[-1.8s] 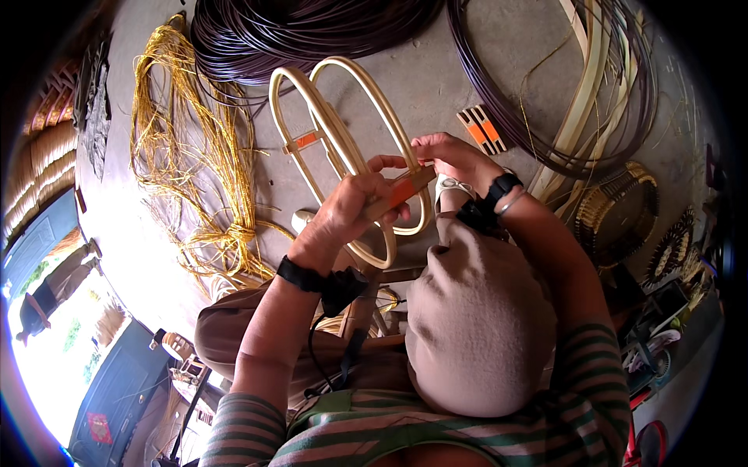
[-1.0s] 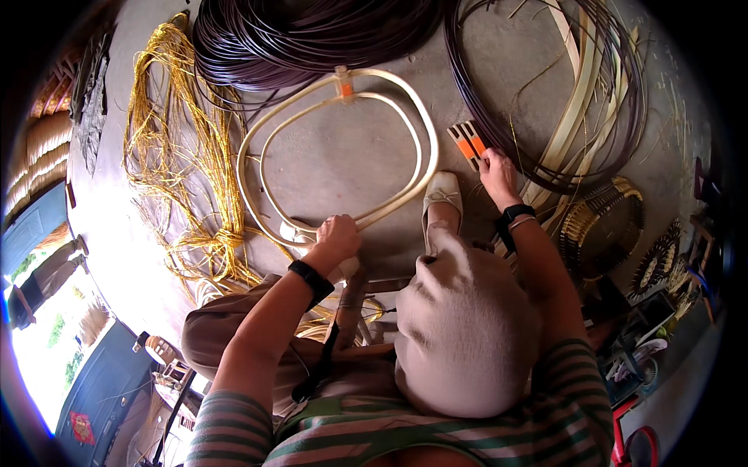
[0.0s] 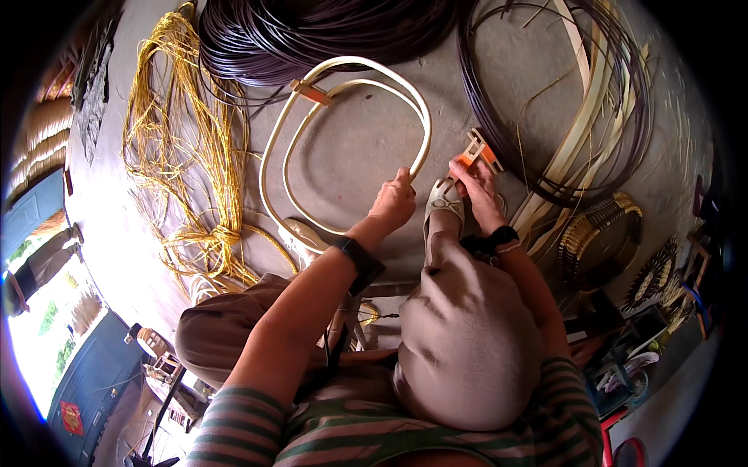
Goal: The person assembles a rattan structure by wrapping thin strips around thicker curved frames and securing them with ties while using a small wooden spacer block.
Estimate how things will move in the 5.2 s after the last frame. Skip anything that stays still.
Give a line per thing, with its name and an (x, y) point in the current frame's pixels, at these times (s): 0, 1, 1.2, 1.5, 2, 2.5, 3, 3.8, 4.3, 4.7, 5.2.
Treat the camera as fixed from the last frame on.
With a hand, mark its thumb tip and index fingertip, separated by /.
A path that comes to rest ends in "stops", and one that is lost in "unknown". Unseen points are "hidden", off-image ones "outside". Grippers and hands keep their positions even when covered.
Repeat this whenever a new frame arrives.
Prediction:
notched wooden spacer with orange band: (467, 158) (420, 169) stops
thin pale elastic tie loop: hidden hidden hidden hidden hidden hidden (482, 196) (506, 207) (505, 197) (508, 196) (469, 203)
thin pale elastic tie loop: hidden hidden hidden hidden hidden hidden (484, 199) (477, 204) (471, 207) (475, 181) (475, 181)
left hand: (406, 186)/(405, 180) (414, 175)/(411, 185) (413, 176)/(410, 186) (414, 177)/(409, 181) (416, 180)/(416, 162) (405, 174)/(399, 155) (464, 204)/(470, 196) (454, 204)/(457, 197) (458, 210)/(465, 180) (472, 224)/(471, 183) (442, 162)/(450, 176)
right hand: (452, 164)/(455, 159) (421, 176)/(423, 166) (420, 174)/(420, 163) (417, 172)/(420, 167) (459, 185)/(463, 176) (499, 193)/(499, 191) (499, 208)/(502, 205) (523, 210)/(522, 210) (518, 204)/(514, 205) (515, 210)/(510, 211) (479, 205)/(477, 203)

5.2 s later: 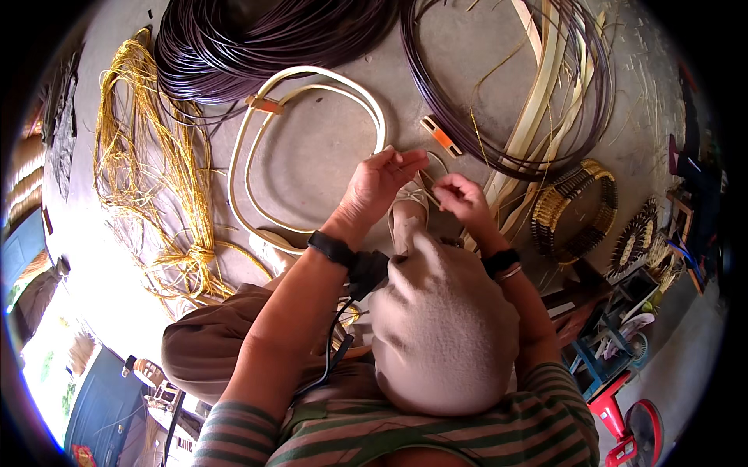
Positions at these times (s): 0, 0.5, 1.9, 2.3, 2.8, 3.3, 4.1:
left hand: (393, 153)/(403, 166) (413, 170)/(434, 183) (367, 159)/(374, 163) (375, 160)/(373, 163) (371, 156)/(373, 161) (371, 182)/(374, 165) (354, 164)/(375, 162)
right hand: (438, 190)/(436, 188) (433, 175)/(422, 182) (394, 156)/(383, 169) (392, 159)/(382, 171) (380, 153)/(375, 164) (381, 153)/(376, 162) (369, 176)/(370, 182)

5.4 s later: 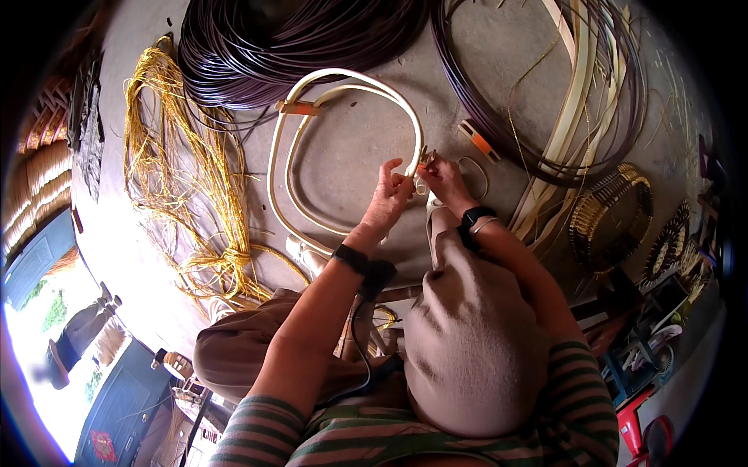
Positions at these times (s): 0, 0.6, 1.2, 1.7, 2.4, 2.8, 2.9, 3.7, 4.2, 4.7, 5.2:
notched wooden spacer with orange band: (425, 165) (435, 167) (433, 180) (422, 178) (426, 176) (423, 169) (421, 170) (419, 168) (421, 166) (424, 163) (426, 160)
thin pale elastic tie loop: hidden hidden hidden hidden hidden hidden hidden hidden (425, 173) (425, 175) (434, 190)
left hand: (413, 179)/(412, 167) (420, 170)/(413, 165) (410, 175)/(406, 173) (408, 173)/(409, 181) (416, 177)/(417, 184) (420, 174)/(420, 167) (421, 176)/(420, 165) (419, 178)/(416, 160) (435, 188)/(421, 176) (424, 176)/(434, 187) (411, 167)/(416, 168)
right hand: (417, 168)/(421, 166) (426, 170)/(427, 165) (439, 171)/(434, 187) (421, 161)/(424, 175) (419, 160)/(419, 168) (424, 160)/(416, 168) (426, 160)/(417, 169) (460, 180)/(451, 172) (434, 166)/(424, 157) (440, 171)/(427, 153) (455, 169)/(452, 172)

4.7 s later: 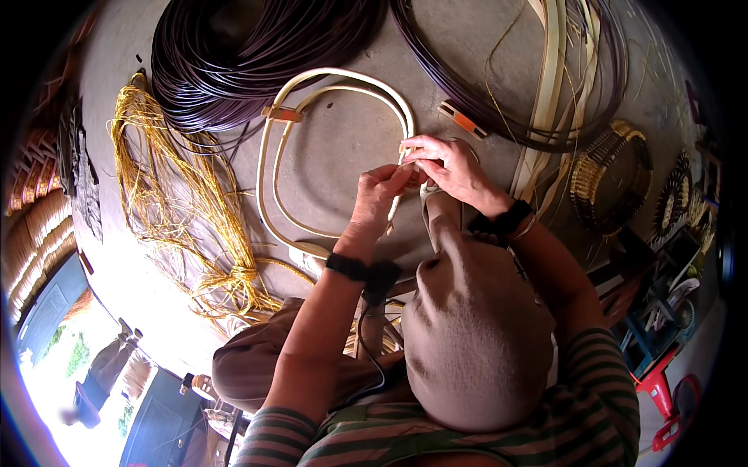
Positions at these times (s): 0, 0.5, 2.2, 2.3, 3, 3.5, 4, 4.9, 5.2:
oval double-hoop rattan frame: (335, 162) (335, 162) (335, 160) (336, 161) (333, 161) (338, 178) (331, 176) (335, 164) (305, 159)
notched wooden spacer with orange band: (407, 152) (409, 148) (404, 154) (404, 154) (398, 152) (377, 164) (357, 171) (281, 223) (265, 236)
thin pale elastic tie loop: (409, 163) (422, 178) (415, 153) (417, 154) (411, 149) hidden hidden hidden hidden
left hand: (408, 165)/(421, 174) (394, 158)/(400, 158) (426, 152)/(398, 148) (423, 158)/(397, 142) (407, 163)/(411, 145) (362, 165)/(390, 139) (324, 181)/(363, 140) (361, 239)/(387, 224) (353, 244)/(363, 234)
right hand: (424, 157)/(407, 142) (440, 153)/(437, 156) (431, 153)/(427, 154) (429, 155)/(426, 155) (423, 151)/(419, 152) (398, 145)/(388, 146) (382, 148)/(370, 149) (403, 177)/(398, 179) (472, 151)/(479, 147)

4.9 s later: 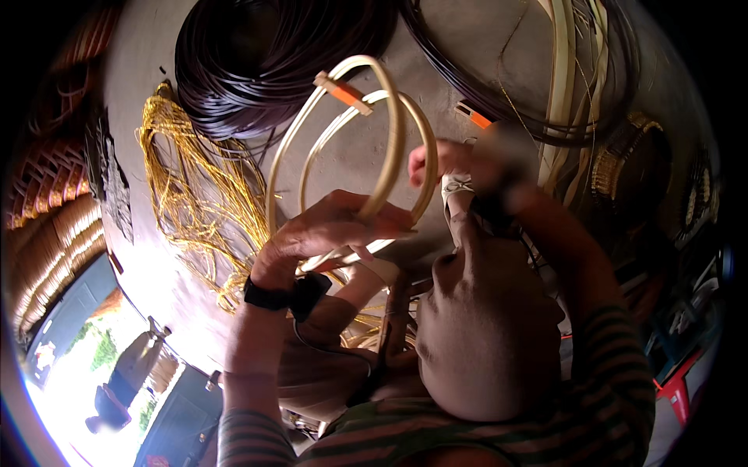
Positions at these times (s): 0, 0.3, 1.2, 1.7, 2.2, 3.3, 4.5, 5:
oval double-hoop rattan frame: (351, 166) (327, 161) (345, 148) (369, 182) (363, 183) (359, 179) (351, 184) (349, 180)
notched wooden spacer with orange band: (308, 222) (292, 235) (314, 203) (322, 231) (319, 230) (318, 230) (311, 230) (304, 238)
notched wooden spacer with orange band: (477, 117) (477, 117) (477, 117) (477, 117) (473, 121) (432, 145) (422, 147) (415, 152)
left hand: (374, 234)/(401, 220) (375, 242)/(385, 232) (381, 230)/(380, 203) (397, 275)/(397, 266) (441, 189)/(422, 174) (436, 177)/(433, 176) (412, 162)/(423, 170) (419, 155)/(431, 164)
right hand: (419, 176)/(415, 178) (489, 149)/(497, 144) (441, 138)/(450, 132) (454, 152)/(468, 155) (476, 130)/(482, 119) (434, 151)/(430, 139) (418, 153)/(418, 144) (412, 153)/(415, 149)

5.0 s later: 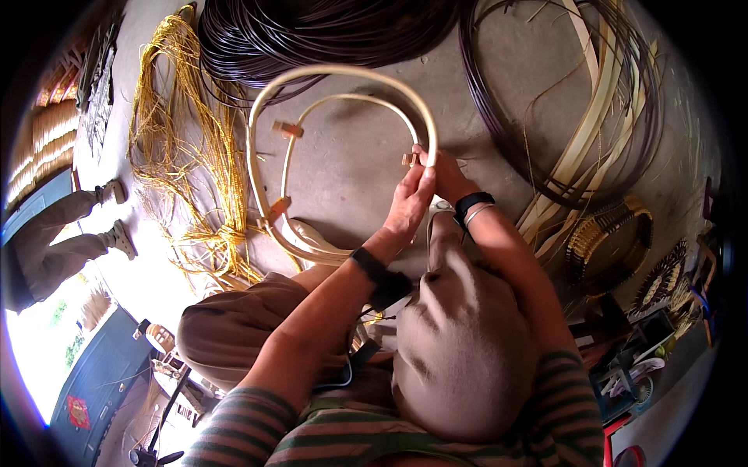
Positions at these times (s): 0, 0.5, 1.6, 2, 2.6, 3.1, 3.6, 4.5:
notched wooden spacer with orange band: (276, 211) (279, 194) stops
thin pale elastic tie loop: hidden hidden (439, 175) (441, 179) (445, 184) (421, 156) (421, 146) (422, 155)
left hand: (425, 165)/(433, 178) (418, 167)/(427, 176) (434, 184)/(435, 167) (415, 150)/(428, 156) (418, 179)/(432, 182) (404, 160)/(407, 164) (413, 149)/(421, 158) (417, 160)/(420, 163)
right hand: (414, 159)/(417, 157) (418, 162)/(421, 156) (453, 171)/(444, 166) (440, 177)/(435, 173) (468, 171)/(473, 178) (431, 157)/(432, 170) (438, 146)/(429, 154) (436, 154)/(425, 156)

